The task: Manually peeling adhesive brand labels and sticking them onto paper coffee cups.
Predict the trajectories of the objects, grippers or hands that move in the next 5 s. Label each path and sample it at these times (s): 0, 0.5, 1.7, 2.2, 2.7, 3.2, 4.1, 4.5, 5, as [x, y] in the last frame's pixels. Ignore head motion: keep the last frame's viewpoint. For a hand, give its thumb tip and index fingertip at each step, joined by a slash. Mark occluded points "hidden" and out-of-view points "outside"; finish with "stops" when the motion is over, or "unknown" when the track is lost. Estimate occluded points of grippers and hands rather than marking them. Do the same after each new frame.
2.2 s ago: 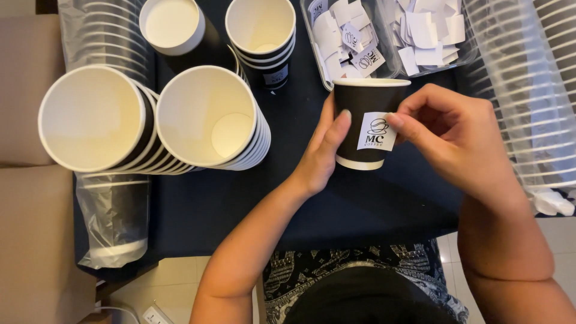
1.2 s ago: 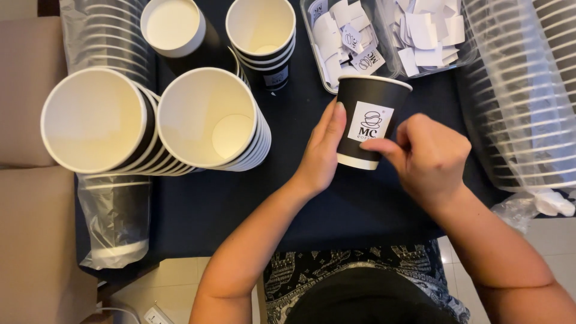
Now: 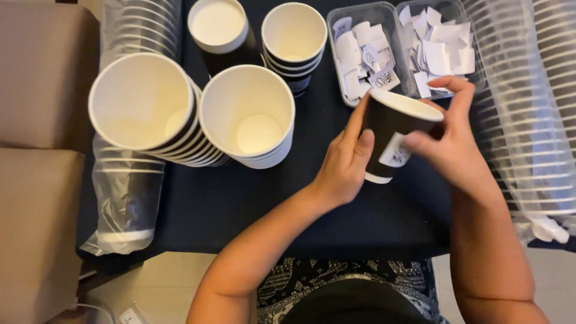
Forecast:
black paper coffee cup: [394, 133] hidden [294, 29] stops
white MC Coffee label: hidden hidden [363, 103] [360, 112] [367, 116] [369, 117] stops
left hand: [365, 131]/[364, 93] [336, 114]/[352, 100] [362, 120]/[368, 108] [376, 125]/[368, 111] [379, 131]/[374, 119] [381, 132]/[375, 120] stops

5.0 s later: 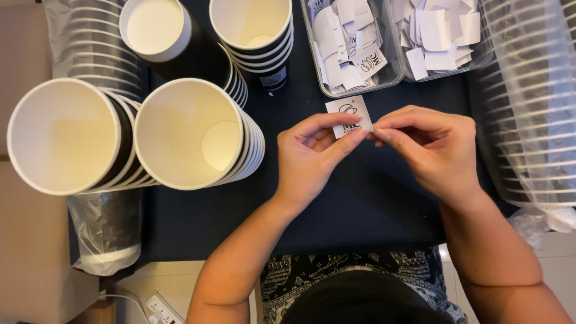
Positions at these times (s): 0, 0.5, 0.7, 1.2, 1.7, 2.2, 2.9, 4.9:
white MC Coffee label: [348, 117] [349, 117] [349, 117] [347, 117] [371, 115] [360, 110] [358, 103] hidden
left hand: [363, 135]/[356, 119] [363, 136]/[357, 120] [363, 136]/[357, 120] [362, 136]/[357, 120] [367, 136]/[367, 119] [336, 117]/[339, 112] [352, 129]/[338, 116] [352, 143]/[348, 106]
right hand: [376, 131]/[375, 133] [377, 131]/[375, 134] [377, 132]/[375, 134] [376, 133]/[374, 133] [378, 128]/[377, 128] [402, 103]/[404, 106] [401, 96]/[387, 102] unknown

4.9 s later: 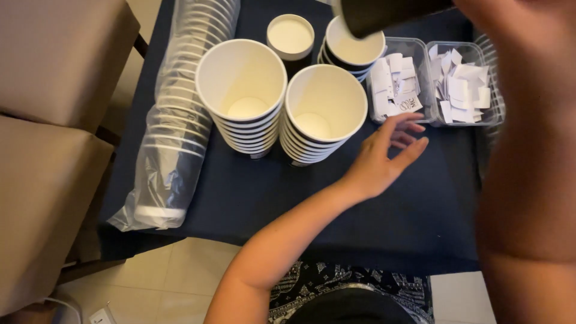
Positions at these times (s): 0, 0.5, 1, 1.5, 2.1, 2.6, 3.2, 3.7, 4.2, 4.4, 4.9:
black paper coffee cup: hidden [434, 132] [408, 139] [415, 153] [425, 156] [424, 159] [420, 157] [411, 154] [413, 156] [415, 151] [477, 28]
white MC Coffee label: hidden outside [488, 128] [440, 171] [431, 166] [433, 165] [428, 163] [419, 154] [424, 156] [420, 155] [450, 47]
left hand: [422, 145]/[419, 119] [419, 149]/[421, 124] [426, 156]/[415, 125] [411, 133]/[397, 115] [431, 149]/[409, 113] [435, 149]/[416, 121] [407, 132]/[407, 112] [388, 125]/[406, 139] [393, 127]/[404, 123] [394, 124]/[403, 108] [369, 111]/[395, 110]

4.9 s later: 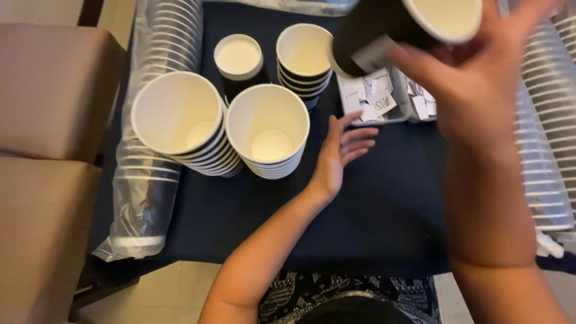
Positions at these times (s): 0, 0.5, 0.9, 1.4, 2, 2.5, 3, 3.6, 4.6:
black paper coffee cup: [400, 31] [307, 54] stops
white MC Coffee label: [383, 103] [383, 103] [382, 105] [368, 140] [377, 142] [375, 138] [376, 136] [377, 136] [398, 119]
left hand: [330, 119]/[362, 112] [337, 121]/[367, 123] [343, 123]/[367, 125] [379, 141]/[376, 131] [387, 151]/[381, 138] [387, 149]/[382, 136] [388, 147]/[382, 134] [389, 148]/[384, 135] [377, 137]/[377, 128]
right hand: [387, 58]/outside [379, 47]/[387, 27] [389, 95]/[388, 93] [373, 145]/[375, 139] [392, 149]/[390, 149] [393, 153]/[392, 153] [395, 152]/[393, 152] [395, 153]/[394, 154] [455, 101]/[452, 98]

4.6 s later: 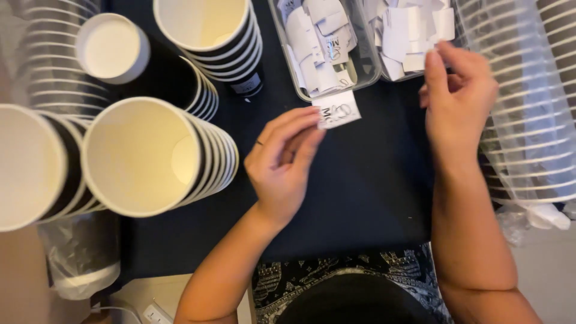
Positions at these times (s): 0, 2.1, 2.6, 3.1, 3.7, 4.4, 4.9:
black paper coffee cup: [133, 60] hidden hidden hidden [319, 145] [329, 128] [343, 144]
white MC Coffee label: [337, 110] hidden hidden hidden [424, 240] [416, 118] [353, 168]
left hand: [318, 132]/[315, 121] [316, 144]/[313, 114] [316, 139]/[313, 111] [334, 149]/[322, 105] [295, 190]/[343, 121] [311, 146]/[325, 106] [317, 131]/[332, 101]

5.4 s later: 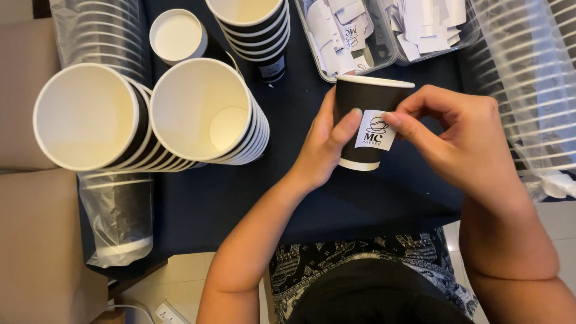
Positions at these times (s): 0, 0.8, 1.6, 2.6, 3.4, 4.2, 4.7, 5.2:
black paper coffee cup: [369, 121] [369, 121] [362, 119] outside [354, 94] outside outside outside
white MC Coffee label: [376, 130] [372, 125] [368, 124] [263, 7] [350, 102] outside outside outside
left hand: [356, 113]/[354, 77] [339, 99]/[363, 91] [325, 103]/[332, 73] [311, 101]/[311, 68] [321, 101]/[328, 71] [297, 97]/[328, 75] [301, 96]/[326, 79] [307, 94]/[329, 80]
right hand: [386, 117]/[396, 125] [377, 127]/[422, 137] [373, 118]/[414, 132] outside [353, 67]/[405, 10] outside outside outside

